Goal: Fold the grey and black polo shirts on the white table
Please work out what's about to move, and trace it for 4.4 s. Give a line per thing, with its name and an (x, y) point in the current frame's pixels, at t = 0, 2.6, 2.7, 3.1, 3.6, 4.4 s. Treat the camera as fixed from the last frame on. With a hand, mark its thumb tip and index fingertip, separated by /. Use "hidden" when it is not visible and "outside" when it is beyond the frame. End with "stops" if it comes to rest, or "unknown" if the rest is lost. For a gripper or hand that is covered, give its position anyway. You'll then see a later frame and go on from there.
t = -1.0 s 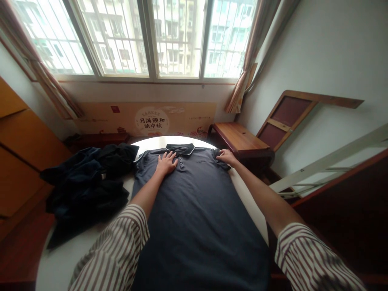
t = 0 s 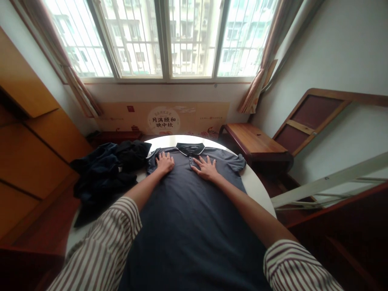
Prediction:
left hand: (171, 157)/(168, 153) (186, 207)/(188, 200) stops
right hand: (191, 167)/(193, 159) (238, 154)/(238, 155) (234, 152)/(235, 153) (227, 158)/(231, 153) (230, 155)/(234, 155) (219, 153)/(223, 153)

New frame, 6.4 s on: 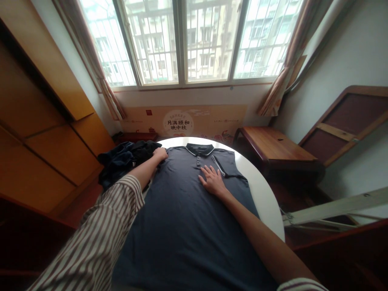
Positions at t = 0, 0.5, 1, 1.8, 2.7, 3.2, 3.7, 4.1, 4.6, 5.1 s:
grey polo shirt: (193, 202) (192, 202) (192, 202) (192, 203) (195, 202) (194, 199) (194, 202) (194, 207) (195, 208) (195, 211)
left hand: (169, 158)/(164, 154) (168, 155)/(162, 150) (174, 154)/(174, 144) (165, 149)/(162, 148) (172, 149)/(169, 150) (183, 156)/(180, 151) (182, 157)/(182, 152) (145, 284)/(159, 253) (121, 260)/(138, 258) (107, 269)/(119, 273)

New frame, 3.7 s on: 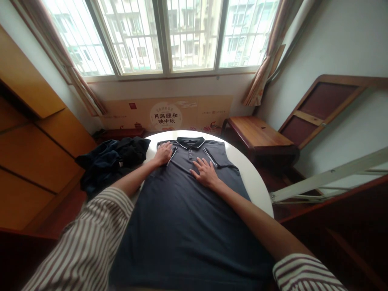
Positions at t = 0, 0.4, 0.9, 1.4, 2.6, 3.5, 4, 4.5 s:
grey polo shirt: (189, 196) (191, 201) (192, 203) (192, 206) (190, 208) (190, 205) stops
left hand: (173, 152)/(173, 147) (147, 286)/(159, 253) (117, 269)/(137, 263) (103, 281)/(117, 282) (84, 278)/(101, 274) (81, 276)/(95, 275) unknown
right hand: (191, 170)/(193, 161) (210, 227)/(204, 210) (243, 274)/(228, 272) outside/(275, 284) outside outside outside (281, 262)/(273, 252)

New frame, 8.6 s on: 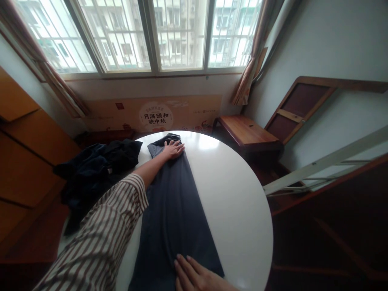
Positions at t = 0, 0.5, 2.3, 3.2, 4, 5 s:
grey polo shirt: (172, 198) (171, 196) (172, 203) (171, 211) (175, 233) (175, 179)
left hand: (183, 149)/(183, 144) (179, 141)/(178, 138) (180, 157)/(179, 151) outside/(154, 289) outside/(148, 283) (166, 159)/(170, 154)
right hand: (179, 288)/(177, 278) (174, 285)/(178, 276) outside (223, 271)/(207, 274) (221, 287)/(208, 249) (173, 156)/(171, 149)

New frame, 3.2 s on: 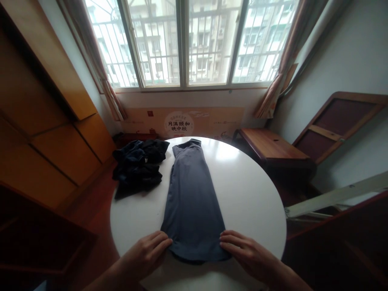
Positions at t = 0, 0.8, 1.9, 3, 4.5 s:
grey polo shirt: (192, 194) (195, 209) (194, 176) (194, 176) (198, 175)
left hand: (162, 247)/(176, 244) (167, 238)/(172, 238) (188, 158)/(191, 154) (185, 167)/(178, 158) (186, 164)/(189, 157)
right hand: (232, 248)/(217, 248) (229, 252)/(220, 230) (195, 156)/(193, 150) (202, 166)/(206, 159) (205, 162)/(206, 155)

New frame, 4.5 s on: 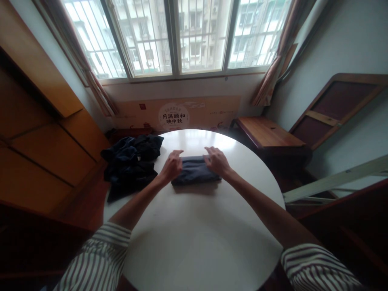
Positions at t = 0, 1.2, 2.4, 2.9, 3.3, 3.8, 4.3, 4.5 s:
grey polo shirt: (195, 171) (192, 186) (195, 184) (247, 173) (252, 173) (256, 173) stops
small black garment: (149, 146) (149, 146) (149, 146) (149, 146) (149, 146) (149, 146) (158, 140) (177, 135)
left hand: (182, 159)/(184, 152) (200, 169)/(204, 163) (197, 206)/(194, 184) (255, 197)/(248, 175) (263, 193)/(253, 173) (192, 156)/(190, 151) (161, 128)/(161, 127) (166, 123)/(167, 121)
right hand: (202, 157)/(203, 149) (206, 196)/(208, 188) (193, 175)/(196, 171) (243, 164)/(246, 159) (246, 163)/(242, 156) (226, 166)/(222, 160) (203, 177)/(201, 177) (202, 178)/(204, 166)

